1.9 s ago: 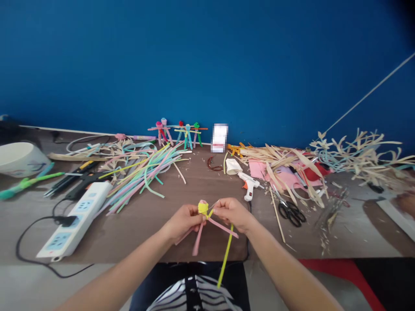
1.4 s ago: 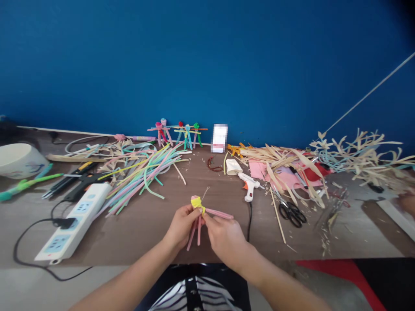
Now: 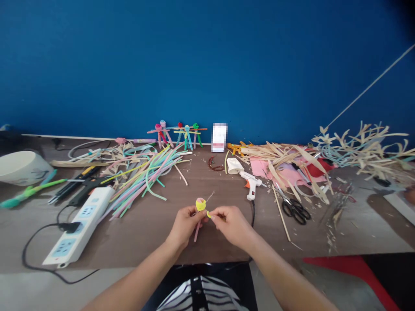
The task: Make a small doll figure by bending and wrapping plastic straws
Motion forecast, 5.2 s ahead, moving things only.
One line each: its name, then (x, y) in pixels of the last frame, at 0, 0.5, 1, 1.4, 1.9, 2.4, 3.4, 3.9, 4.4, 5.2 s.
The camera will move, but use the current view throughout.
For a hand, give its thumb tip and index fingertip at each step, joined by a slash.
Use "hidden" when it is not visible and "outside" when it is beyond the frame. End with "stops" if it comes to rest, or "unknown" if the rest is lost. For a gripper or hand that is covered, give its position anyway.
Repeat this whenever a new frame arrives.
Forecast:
pink and yellow straw doll: (203, 213) (202, 212) (204, 211) (198, 208) (198, 201) (200, 200) (209, 198) (211, 201) (212, 208) (210, 219)
left hand: (208, 211)/(207, 213) (206, 211)/(204, 212) (209, 210)/(208, 212) (203, 204)/(202, 206) (202, 200)/(200, 200) (205, 198)/(204, 201) (205, 241)/(207, 220) (203, 197)/(206, 193) (210, 202)/(214, 206) (216, 213)/(216, 223)
right hand: (213, 216)/(209, 223) (215, 220)/(207, 219) (215, 215)/(211, 220) (215, 223)/(208, 223) (212, 208)/(208, 202) (205, 200)/(204, 205) (215, 199)/(217, 201) (219, 202)/(220, 205) (223, 206)/(222, 212) (217, 215)/(216, 218)

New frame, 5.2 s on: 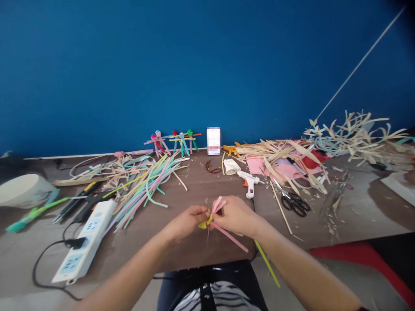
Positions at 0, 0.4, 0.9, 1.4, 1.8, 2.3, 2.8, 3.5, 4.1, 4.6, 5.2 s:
pink and yellow straw doll: (209, 220) (212, 216) (214, 219) (216, 232) (210, 221) (213, 226) (215, 239) (211, 224) (210, 235) (208, 223) (210, 238)
left hand: (215, 213)/(216, 223) (215, 215)/(215, 219) (220, 217)/(218, 222) (218, 234)/(217, 238) (214, 216)/(212, 223) (217, 224)/(217, 227) (218, 241)/(218, 243) (215, 220)/(214, 225) (210, 233)/(211, 238) (213, 218)/(214, 223) (211, 239)/(216, 242)
right hand: (216, 215)/(216, 219) (217, 214)/(215, 219) (219, 217)/(217, 219) (220, 226)/(222, 227) (221, 220)/(220, 221) (219, 229)/(219, 232) (223, 230)/(222, 229) (224, 221)/(220, 223) (219, 221)/(218, 226) (226, 223)/(218, 224) (220, 224)/(220, 227)

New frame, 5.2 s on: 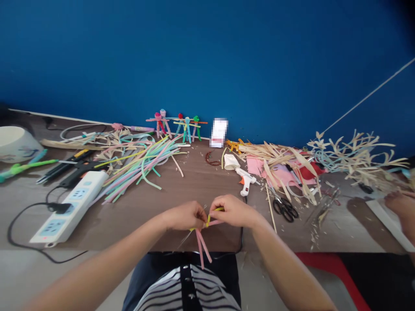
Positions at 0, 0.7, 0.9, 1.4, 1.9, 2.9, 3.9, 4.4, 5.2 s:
pink and yellow straw doll: (201, 226) (200, 215) (200, 215) (202, 213) (202, 215) (198, 209) (199, 215) (198, 221) (196, 215)
left hand: (201, 227)/(205, 231) (206, 216)/(207, 217) (207, 213)/(207, 216) (211, 211)/(210, 214) (212, 212)/(209, 216) (207, 203)/(204, 210) (207, 212)/(205, 217) (207, 220)/(207, 224) (203, 212)/(203, 214)
right hand: (213, 215)/(212, 218) (216, 210)/(211, 213) (216, 212)/(208, 212) (208, 210)/(208, 209) (209, 214)/(210, 214) (216, 209)/(207, 206) (217, 216)/(214, 221) (219, 211)/(215, 215) (218, 214)/(209, 215)

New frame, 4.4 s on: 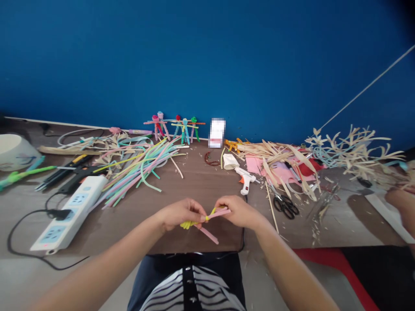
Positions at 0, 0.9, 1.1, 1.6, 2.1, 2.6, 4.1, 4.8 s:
pink and yellow straw doll: (199, 222) (196, 216) (198, 222) (197, 220) (198, 224) (197, 221) (201, 190) (198, 183)
left hand: (208, 221)/(208, 224) (203, 213)/(204, 214) (207, 221)/(208, 223) (207, 219)/(207, 222) (206, 224)/(209, 225) (205, 220)/(207, 222) (196, 188)/(200, 182) (198, 184)/(199, 189)
right hand: (219, 211)/(216, 215) (219, 215)/(210, 216) (219, 212)/(212, 214) (214, 212)/(210, 216) (217, 216)/(212, 218) (214, 214)/(211, 218) (210, 186)/(214, 190) (207, 186)/(210, 189)

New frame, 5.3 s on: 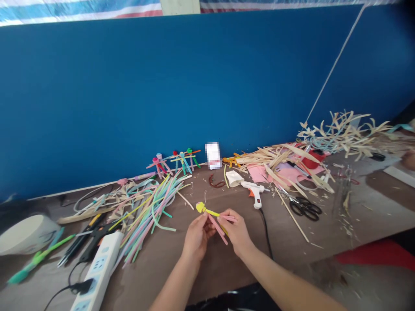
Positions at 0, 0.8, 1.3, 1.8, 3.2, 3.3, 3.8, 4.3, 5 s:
pink and yellow straw doll: (208, 212) (214, 210) (211, 215) (209, 219) (213, 235) (212, 240) (214, 243) (211, 236) (211, 239)
left hand: (208, 212)/(212, 218) (203, 220)/(192, 206) (210, 213)/(205, 208) (208, 214)/(206, 210) (219, 233)/(221, 238) (218, 240)/(220, 245) (214, 233)/(220, 233) (219, 228)/(220, 232) (212, 231)/(217, 231)
right hand: (218, 217)/(220, 221) (225, 211)/(227, 214) (225, 222)/(222, 227) (224, 222)/(223, 228) (225, 235)/(225, 234) (227, 238)/(227, 239) (223, 228)/(223, 230) (228, 224)/(224, 227) (224, 233)/(222, 236)

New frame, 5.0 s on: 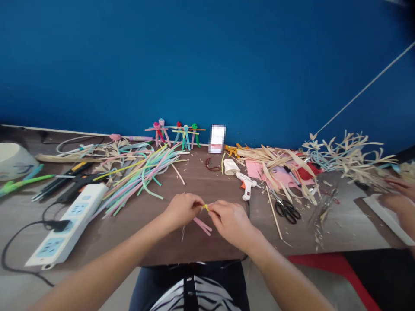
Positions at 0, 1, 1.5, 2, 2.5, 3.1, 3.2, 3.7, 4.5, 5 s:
pink and yellow straw doll: (198, 214) (197, 214) (198, 219) (198, 219) (198, 222) (194, 217) (195, 217) (200, 216) (198, 205) (200, 204)
left hand: (200, 208)/(204, 209) (200, 209)/(205, 210) (203, 220)/(207, 224) (199, 214)/(206, 216) (204, 223)/(210, 228) (205, 213)/(210, 215) (206, 215)/(212, 216) (208, 213)/(210, 218) (213, 202)/(214, 209) (212, 203)/(217, 204)
right hand: (212, 213)/(209, 214) (214, 213)/(207, 213) (218, 211)/(215, 213) (214, 217)/(209, 219) (216, 214)/(214, 215) (220, 219)/(213, 220) (220, 217)/(213, 218) (217, 217)/(211, 213) (218, 206)/(215, 203) (226, 203)/(220, 204)

